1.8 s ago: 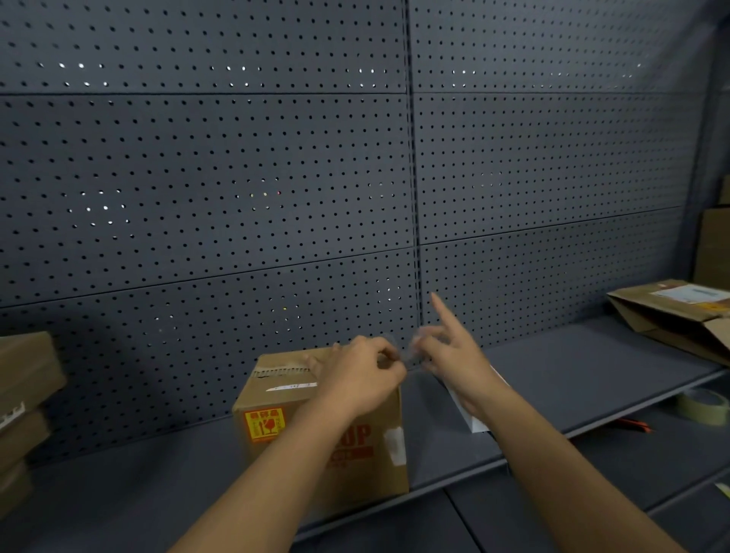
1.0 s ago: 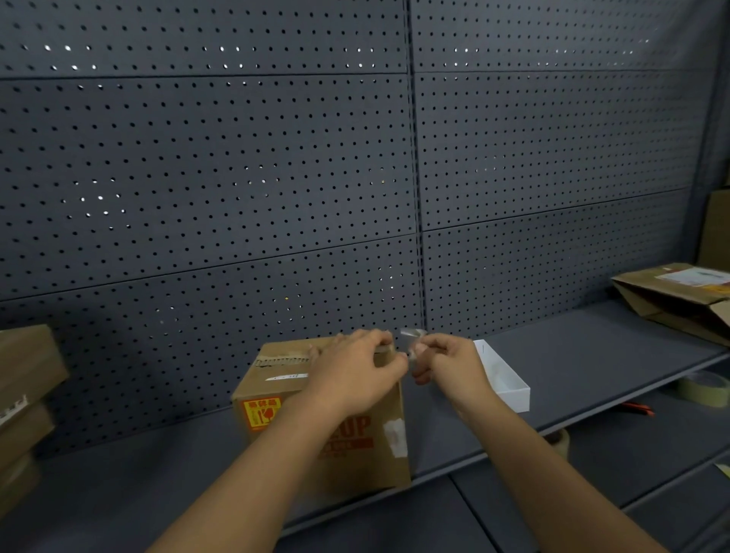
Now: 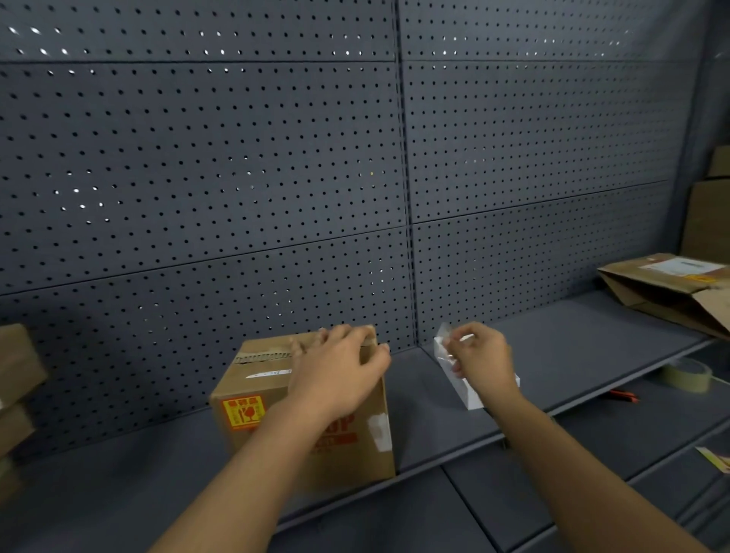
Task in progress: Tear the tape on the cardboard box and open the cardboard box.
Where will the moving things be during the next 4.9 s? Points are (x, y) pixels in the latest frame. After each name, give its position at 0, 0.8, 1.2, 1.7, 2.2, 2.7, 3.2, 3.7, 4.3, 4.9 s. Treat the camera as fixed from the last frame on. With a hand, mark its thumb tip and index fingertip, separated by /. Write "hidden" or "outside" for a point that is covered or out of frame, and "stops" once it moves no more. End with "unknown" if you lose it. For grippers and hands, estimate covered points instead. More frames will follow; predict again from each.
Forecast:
strip of clear tape: (444, 339) (411, 321) (394, 311) (379, 309) (361, 307) (339, 305) (320, 306) (311, 315) (372, 298) (420, 362)
small white open box: (470, 380) (455, 363) (390, 357) (409, 371) (421, 390) stops
left hand: (387, 339)/(373, 324) (385, 337)/(374, 323) (383, 331)/(374, 312) (384, 336)/(386, 328) (383, 337)/(386, 329) (354, 313)/(350, 309) (324, 312)/(323, 307) (332, 319)/(328, 308) (337, 312)/(325, 313) (331, 351)/(345, 331)
right hand: (447, 340)/(453, 346) (457, 343)/(463, 333) (409, 314)/(407, 311) (435, 338)/(424, 334) (410, 331)/(404, 335) (358, 312)/(359, 305) (365, 302)/(353, 293) (332, 314)/(336, 309) (391, 301)/(397, 304) (443, 355)/(449, 361)

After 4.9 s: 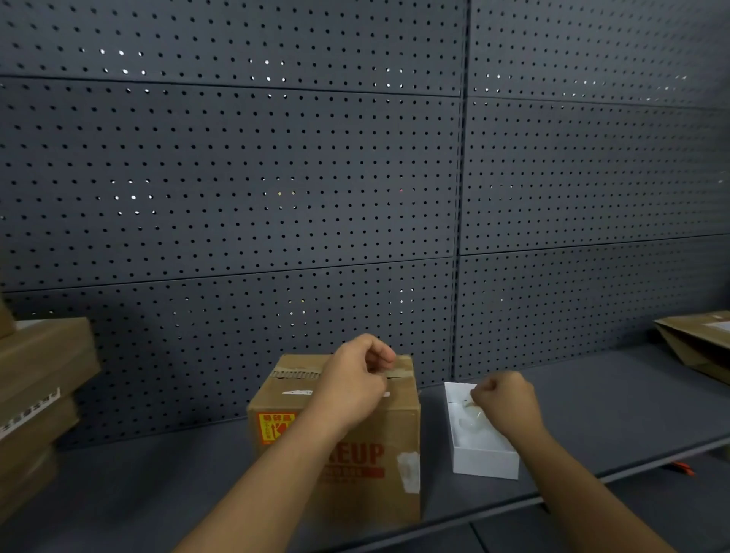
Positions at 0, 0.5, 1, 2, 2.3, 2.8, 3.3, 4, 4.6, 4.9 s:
brown cardboard box with red MAKEUP print: (338, 442) (338, 442) (336, 445) (343, 441) (342, 443) (347, 439) (338, 427) (332, 406) (297, 440) (315, 436)
strip of clear tape: (470, 406) (466, 423) stops
left hand: (375, 381)/(393, 362) (381, 369)/(395, 360) (370, 395)/(346, 370) (315, 402)/(278, 383) (284, 412)/(291, 382) (310, 373)/(292, 353) (358, 409)/(350, 352) (244, 377)/(257, 378) (275, 359)/(278, 362) (258, 360)/(284, 346)
right hand: (486, 397)/(493, 405) (473, 392)/(475, 388) (374, 402)/(388, 378) (386, 322)/(375, 342) (383, 326)/(366, 386) (375, 379)/(384, 362) (413, 364)/(403, 381) (342, 361)/(344, 317) (346, 364)/(350, 373) (306, 367)/(307, 366)

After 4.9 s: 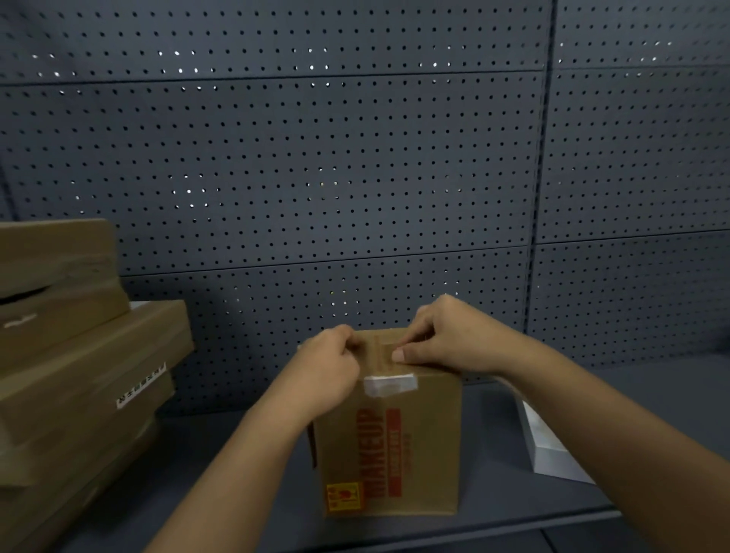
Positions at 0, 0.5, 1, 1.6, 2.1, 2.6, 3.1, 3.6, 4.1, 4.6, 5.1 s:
left hand: (340, 345)/(362, 332) (348, 344)/(363, 334) (349, 345)/(360, 333) (349, 348)/(360, 342) (351, 362)/(383, 333) (357, 372)/(383, 355) (389, 359)/(377, 359) (380, 374)/(379, 349) (365, 377)/(369, 357) stops
right hand: (390, 354)/(390, 352) (383, 355)/(399, 359) (383, 360)/(393, 361) (383, 358)/(395, 364) (433, 331)/(417, 339) (435, 345)/(440, 347) (432, 360)/(427, 343) (398, 373)/(395, 363) (386, 388)/(380, 388) (389, 382)/(383, 376) (385, 386)/(378, 386)

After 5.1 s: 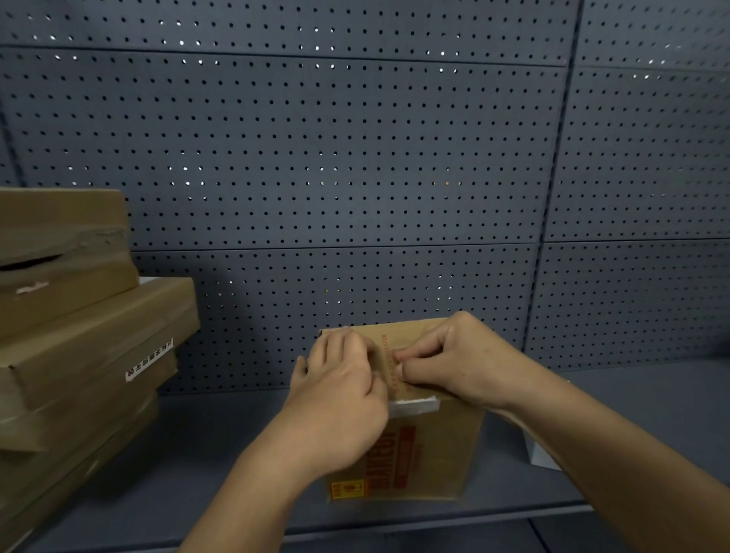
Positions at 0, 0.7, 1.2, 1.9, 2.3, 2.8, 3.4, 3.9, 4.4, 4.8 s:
left hand: (377, 360)/(380, 342) (376, 361)/(379, 350) (379, 360)/(382, 356) (380, 363)/(378, 361) (379, 363)/(378, 351) (379, 358)/(379, 351) (404, 372)/(375, 308) (412, 372)/(400, 330) (406, 375)/(395, 329) (409, 375)/(397, 337)
right hand: (396, 371)/(390, 371) (405, 366)/(417, 382) (392, 366)/(404, 365) (394, 360)/(412, 376) (413, 336)/(416, 345) (449, 317)/(437, 333) (443, 340)/(444, 340) (443, 336)/(439, 337) (447, 337)/(447, 348) (450, 337)/(450, 348)

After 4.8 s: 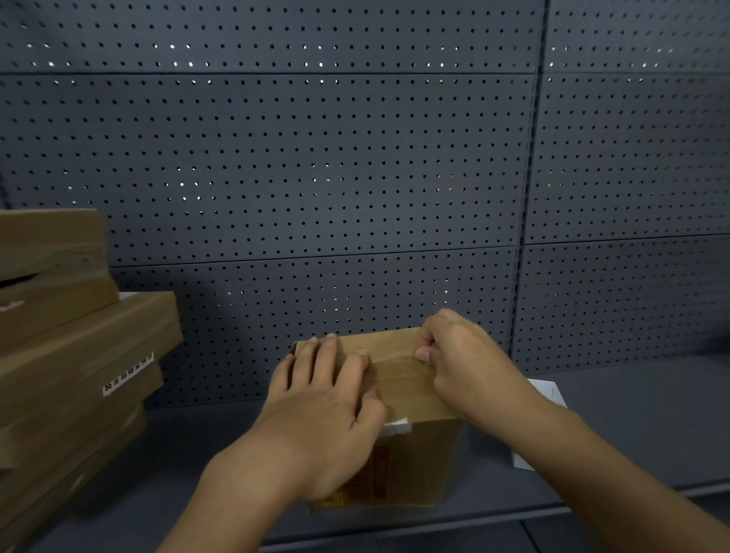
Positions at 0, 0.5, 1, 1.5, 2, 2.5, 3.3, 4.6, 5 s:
left hand: (376, 382)/(369, 344) (405, 391)/(391, 342) (389, 390)/(373, 325) (384, 378)/(375, 323) (383, 364)/(376, 319) (382, 344)/(385, 319) (379, 344)/(381, 313) (380, 352)/(378, 313) (380, 352)/(378, 313)
right hand: (421, 343)/(421, 353) (444, 339)/(426, 343) (409, 394)/(408, 372) (406, 379)/(418, 389) (403, 370)/(405, 374) (401, 351)/(404, 358) (400, 346)/(403, 361) (391, 335)/(388, 340) (394, 330)/(390, 340)

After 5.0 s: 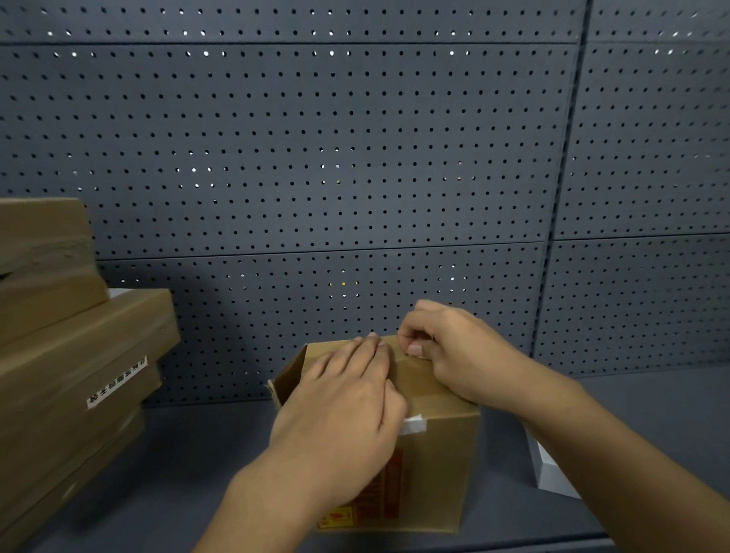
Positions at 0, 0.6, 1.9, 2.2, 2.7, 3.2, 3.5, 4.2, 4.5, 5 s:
brown cardboard box with red MAKEUP print: (384, 433) (385, 431) (383, 432) (382, 434) (383, 436) (382, 431) (381, 431) (381, 433) (375, 430) (368, 419)
left hand: (396, 370)/(394, 322) (395, 372)/(385, 322) (391, 365)/(386, 322) (394, 364)/(393, 318) (394, 365)/(395, 324) (395, 352)/(396, 323) (397, 352)/(395, 322) (403, 354)/(400, 323) (397, 350)/(408, 324) (421, 353)/(389, 328)
right hand: (410, 340)/(407, 352) (410, 341)/(404, 349) (422, 319)/(421, 330) (386, 327)/(410, 329) (435, 347)/(420, 331) (411, 309)/(435, 329) (414, 340)/(422, 329) (448, 350)/(452, 333) (427, 313)/(440, 362) (417, 347)/(425, 360)

